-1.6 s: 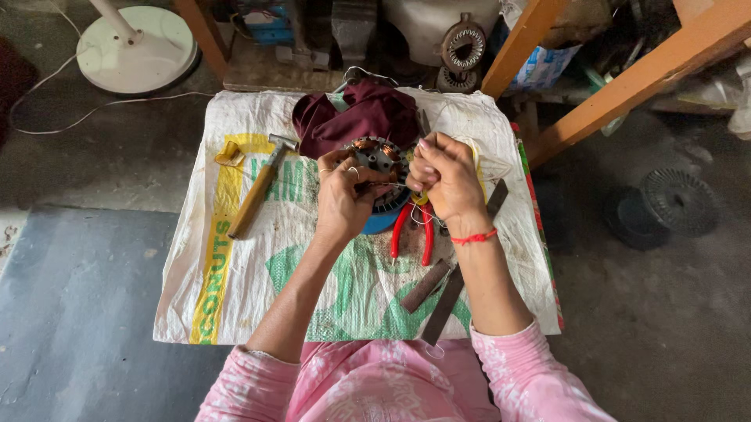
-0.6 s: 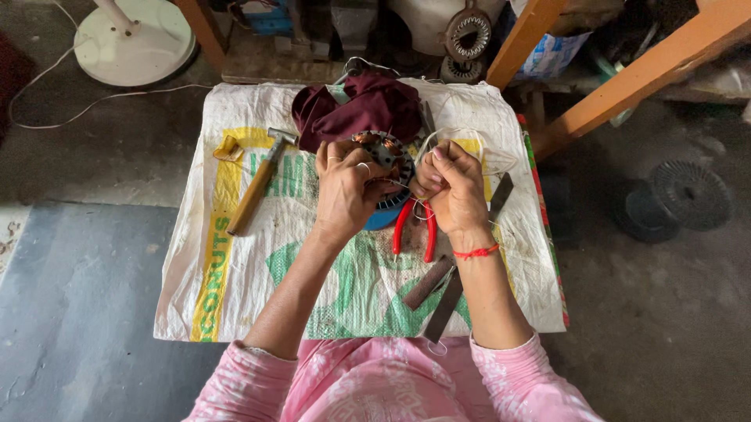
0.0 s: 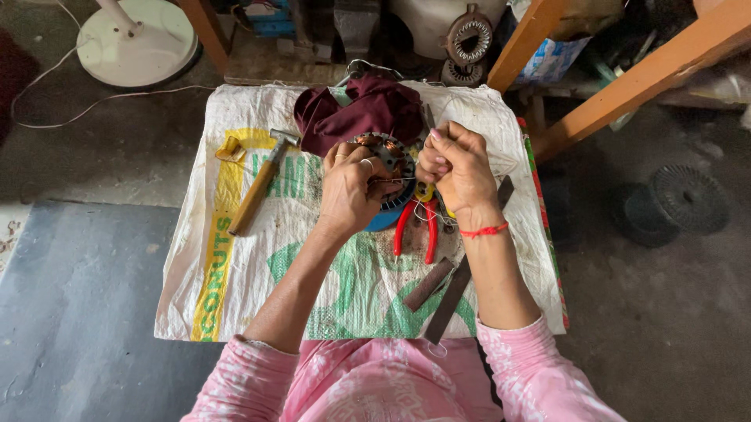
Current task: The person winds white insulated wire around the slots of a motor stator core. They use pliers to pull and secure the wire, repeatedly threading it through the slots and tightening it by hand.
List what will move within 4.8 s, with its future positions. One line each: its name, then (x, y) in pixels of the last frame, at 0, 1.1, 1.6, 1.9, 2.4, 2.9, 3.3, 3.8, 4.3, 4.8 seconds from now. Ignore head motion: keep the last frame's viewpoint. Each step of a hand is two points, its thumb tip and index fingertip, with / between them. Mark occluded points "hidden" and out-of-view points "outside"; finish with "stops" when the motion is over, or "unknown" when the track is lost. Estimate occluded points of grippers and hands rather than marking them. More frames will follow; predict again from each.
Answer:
thin white insulated wire: (414, 181) (413, 190) (415, 180) (415, 177) (398, 188) (411, 213) (432, 227) (432, 230) (441, 231) (419, 227)
right hand: (434, 133)/(438, 149) (434, 155)/(441, 172) (446, 137)/(452, 152) (442, 124)/(447, 141) (397, 180)/(399, 194) (346, 294)/(357, 286) (438, 192)/(441, 190) (442, 216)/(450, 216) (474, 226)/(487, 218) (421, 202)/(431, 199)

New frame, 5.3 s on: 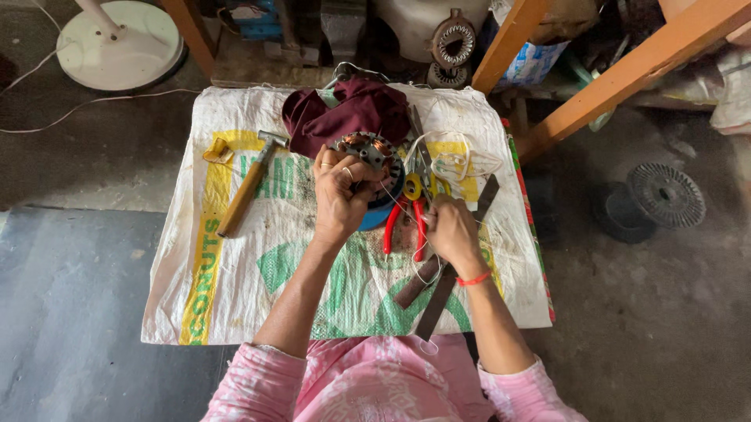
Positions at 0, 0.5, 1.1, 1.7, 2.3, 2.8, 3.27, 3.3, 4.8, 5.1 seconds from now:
right hand: (436, 215)/(434, 214) (432, 187)/(431, 180) (430, 189)/(430, 184) (414, 193)/(413, 189) (414, 186)/(409, 180) (420, 177)/(415, 175) (414, 174)/(415, 172) (415, 173)/(415, 171) (427, 176)/(432, 179) (430, 174)/(437, 177)

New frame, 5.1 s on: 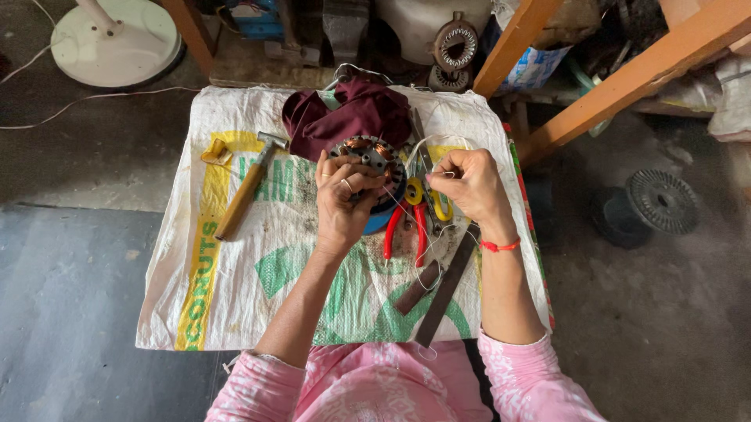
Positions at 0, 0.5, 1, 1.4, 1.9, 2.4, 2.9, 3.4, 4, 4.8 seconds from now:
right hand: (432, 178)/(439, 182) (439, 168)/(446, 177) (428, 156)/(438, 164) (424, 161)/(434, 166) (408, 177)/(413, 180) (400, 178)/(405, 173) (398, 179)/(399, 162) (392, 185)/(371, 141) (401, 180)/(363, 150) (406, 152)/(385, 129)

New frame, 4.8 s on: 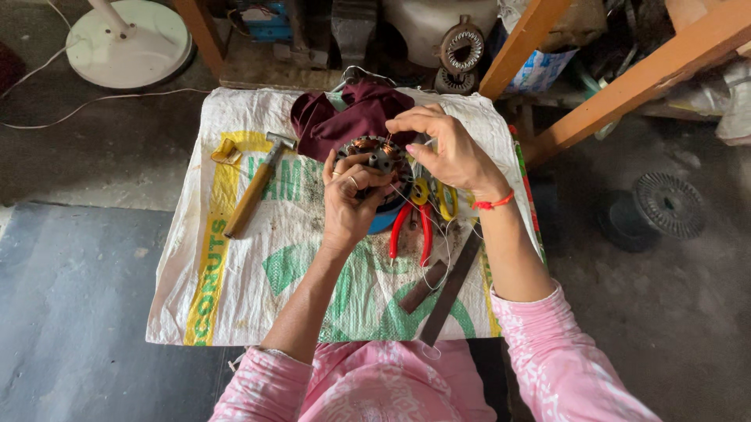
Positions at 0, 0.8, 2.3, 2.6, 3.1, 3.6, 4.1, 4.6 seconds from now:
thin white insulated wire: (432, 225) (494, 188) (395, 215) (413, 232) (394, 206) (390, 210) (407, 202) (403, 211)
right hand: (412, 152)/(392, 128) (672, 130)/(686, 112) (403, 221)/(402, 215) (442, 213)/(441, 205) (408, 211)/(406, 206) (394, 219)/(391, 219) (405, 216)/(405, 197) (429, 224)/(410, 194)

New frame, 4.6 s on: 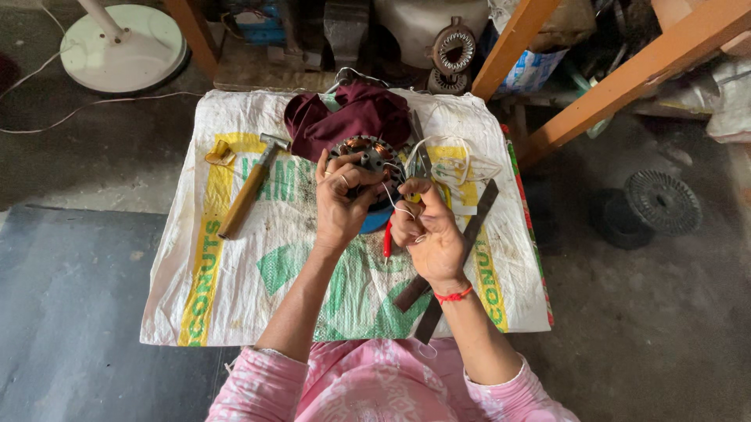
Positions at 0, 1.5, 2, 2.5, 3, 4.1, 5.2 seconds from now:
thin white insulated wire: (398, 207) (496, 223) (409, 192) (420, 195) (451, 197) (404, 170) (393, 182)
right hand: (423, 220)/(404, 191) (750, 170)/(693, 175) (432, 198)/(422, 176) (445, 208)/(442, 211) (496, 192)/(498, 189) (428, 165)/(415, 185) (398, 200)/(398, 178)

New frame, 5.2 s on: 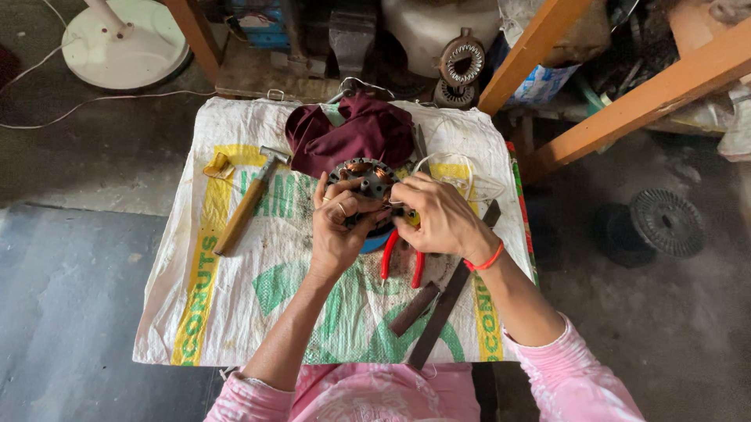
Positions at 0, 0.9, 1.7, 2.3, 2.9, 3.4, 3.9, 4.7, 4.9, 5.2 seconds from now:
thin white insulated wire: (394, 206) (387, 210) (376, 225) (373, 223) (383, 219) (377, 221) (379, 226) (378, 224) (391, 228) (432, 227)
left hand: (383, 218)/(380, 207) (330, 235)/(299, 220) (334, 237)/(342, 206) (322, 242)/(306, 198) (364, 231)/(364, 202) (364, 225)/(362, 202) (365, 227)/(363, 202) (362, 219)/(366, 210) (366, 220)/(362, 215) (364, 219)/(360, 217)
right hand: (398, 225)/(399, 203) (387, 227)/(417, 207) (362, 239)/(390, 231) (349, 231)/(374, 230) (377, 223)/(382, 224) (369, 223)/(377, 229) (370, 229)/(378, 234) (373, 230)/(370, 233) (388, 239)/(384, 233) (473, 209)/(465, 234)

